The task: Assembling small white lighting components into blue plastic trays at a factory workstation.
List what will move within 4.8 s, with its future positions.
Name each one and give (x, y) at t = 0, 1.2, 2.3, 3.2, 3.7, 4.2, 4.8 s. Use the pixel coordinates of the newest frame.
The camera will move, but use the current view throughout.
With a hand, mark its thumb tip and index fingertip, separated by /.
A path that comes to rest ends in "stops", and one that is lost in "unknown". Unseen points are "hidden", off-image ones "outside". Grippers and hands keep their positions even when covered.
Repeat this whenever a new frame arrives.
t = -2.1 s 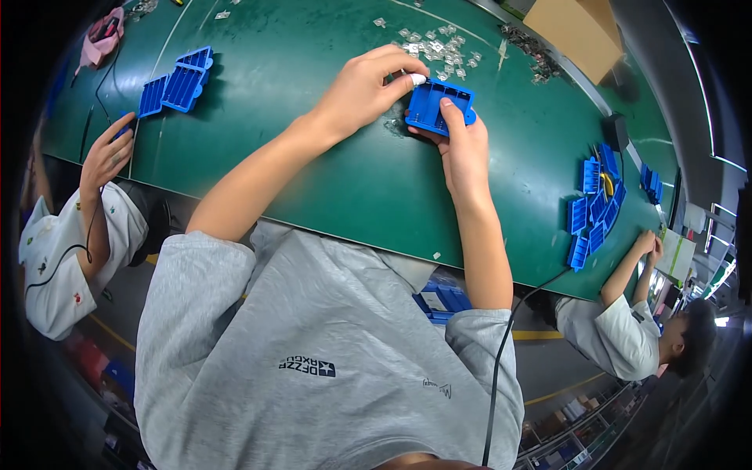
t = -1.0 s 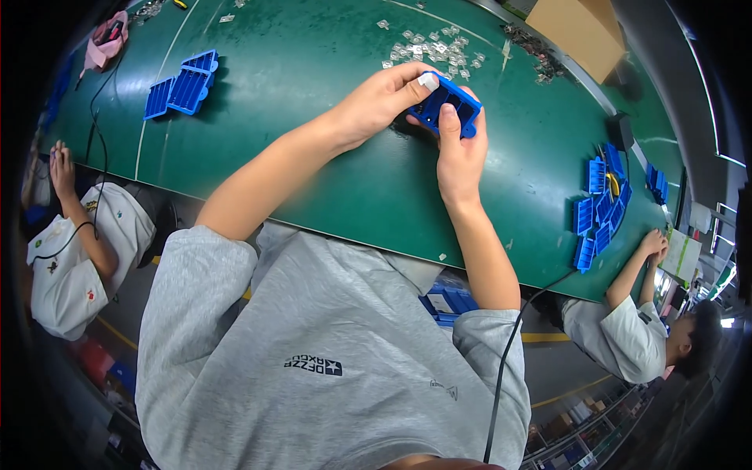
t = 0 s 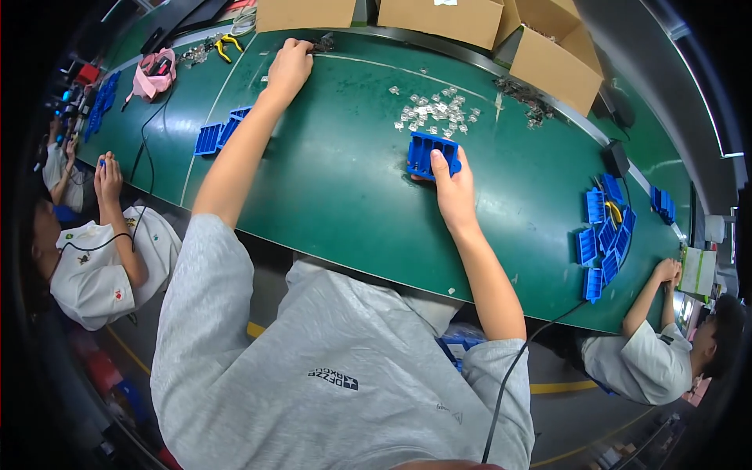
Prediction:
blue plastic tray: (432, 156) (431, 164) (430, 168) (434, 175) (414, 206) (461, 156) (457, 150)
left hand: (309, 53)/(311, 45) (412, 149)/(421, 140) (428, 151)/(429, 152) (497, 104)/(499, 98) (526, 122)/(527, 116) (423, 107)/(432, 103) (429, 136)/(435, 123)
right hand: (437, 150)/(432, 140) (441, 155)/(432, 147) (442, 159)/(433, 153) (437, 152)/(425, 165) (401, 198)/(408, 203) (478, 141)/(454, 140) (482, 142)/(459, 135)

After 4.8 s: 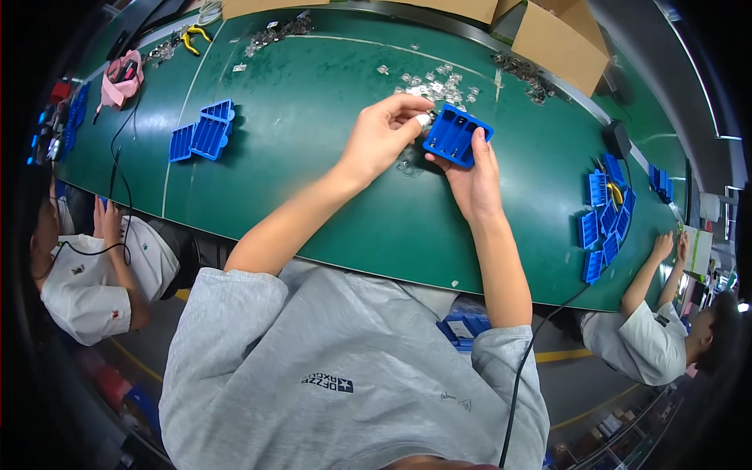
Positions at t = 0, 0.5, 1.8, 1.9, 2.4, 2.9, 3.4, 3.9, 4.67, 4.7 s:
blue plastic tray: (457, 136) (460, 138) (429, 158) (428, 158) (436, 164) (242, 150) stops
blue plastic tray: (590, 229) (590, 229) (590, 229) (590, 229) (590, 229) (581, 220) (446, 182) (441, 184) (460, 140) (461, 139)
left hand: (424, 121)/(430, 105) (420, 117)/(423, 111) (431, 140)/(438, 129) (429, 140)/(436, 130) (438, 140)/(442, 135) (240, 113)/(246, 104) (433, 152)/(441, 139) (427, 164)/(426, 156) (414, 89)/(415, 79) (414, 90)/(413, 80)
right hand: (484, 127)/(456, 117) (490, 129)/(468, 114) (445, 142)/(426, 139) (446, 143)/(426, 139) (444, 144)/(430, 143) (569, 213)/(586, 213) (445, 169)/(446, 157) (482, 146)/(478, 141) (480, 126)/(453, 118) (478, 126)/(452, 118)

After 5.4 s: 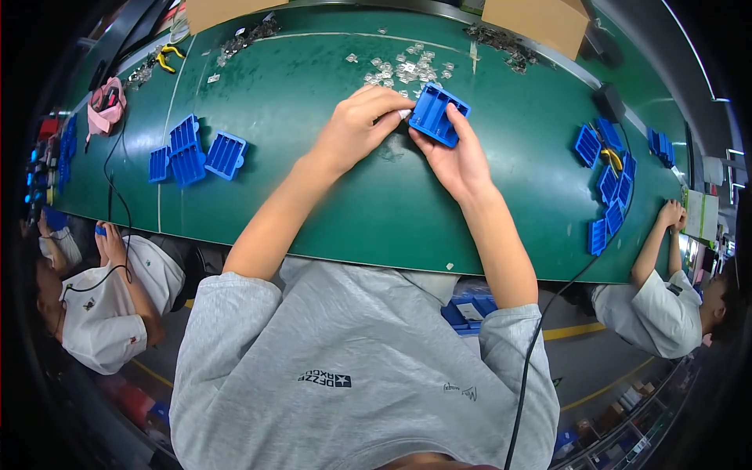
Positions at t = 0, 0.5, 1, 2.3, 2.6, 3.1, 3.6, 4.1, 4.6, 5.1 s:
blue plastic tray: (438, 115) (435, 119) (421, 129) (429, 128) (425, 128) (431, 133) (432, 146) (436, 150) (435, 147) (429, 142)
left hand: (399, 114)/(411, 104) (390, 95)/(394, 91) (391, 106)/(398, 97) (400, 98)/(411, 99) (402, 99)/(417, 108) (402, 113)/(427, 105) (403, 130)/(434, 117) (403, 139)/(436, 124) (404, 135)/(433, 124) (397, 125)/(425, 121)
right hand: (454, 105)/(432, 102) (453, 105)/(428, 100) (436, 112)/(413, 114) (439, 112)/(420, 110) (428, 126)/(426, 106) (417, 148)/(433, 114) (411, 159)/(433, 136) (414, 158)/(433, 137) (410, 158)/(434, 134) (402, 161)/(430, 128)

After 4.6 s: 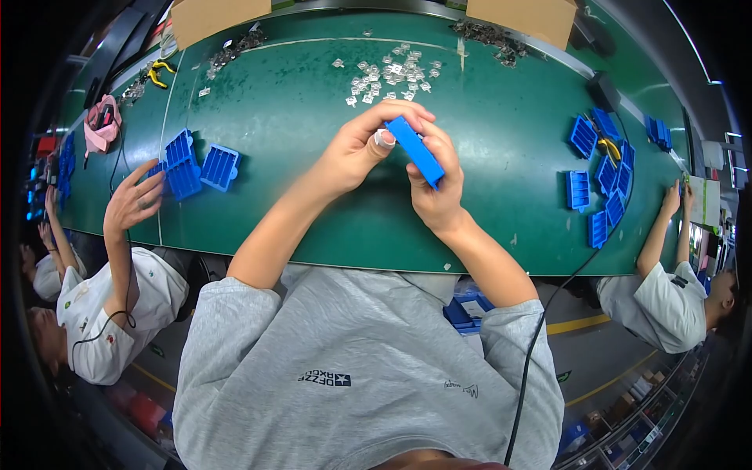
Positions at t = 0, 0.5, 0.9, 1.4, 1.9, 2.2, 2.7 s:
blue plastic tray: (415, 150) (410, 146) (490, 110) (463, 109) (458, 110) stops
left hand: (388, 140)/(420, 125) (383, 129)/(412, 123) (299, 104)/(401, 70) (282, 127)/(396, 109) (328, 115)/(341, 132) (322, 114)/(337, 137) (342, 111)/(352, 138)
right hand: (400, 161)/(421, 135) (392, 164)/(417, 130) (514, 112)/(494, 89) (483, 108)/(472, 93) (477, 107)/(467, 93) stops

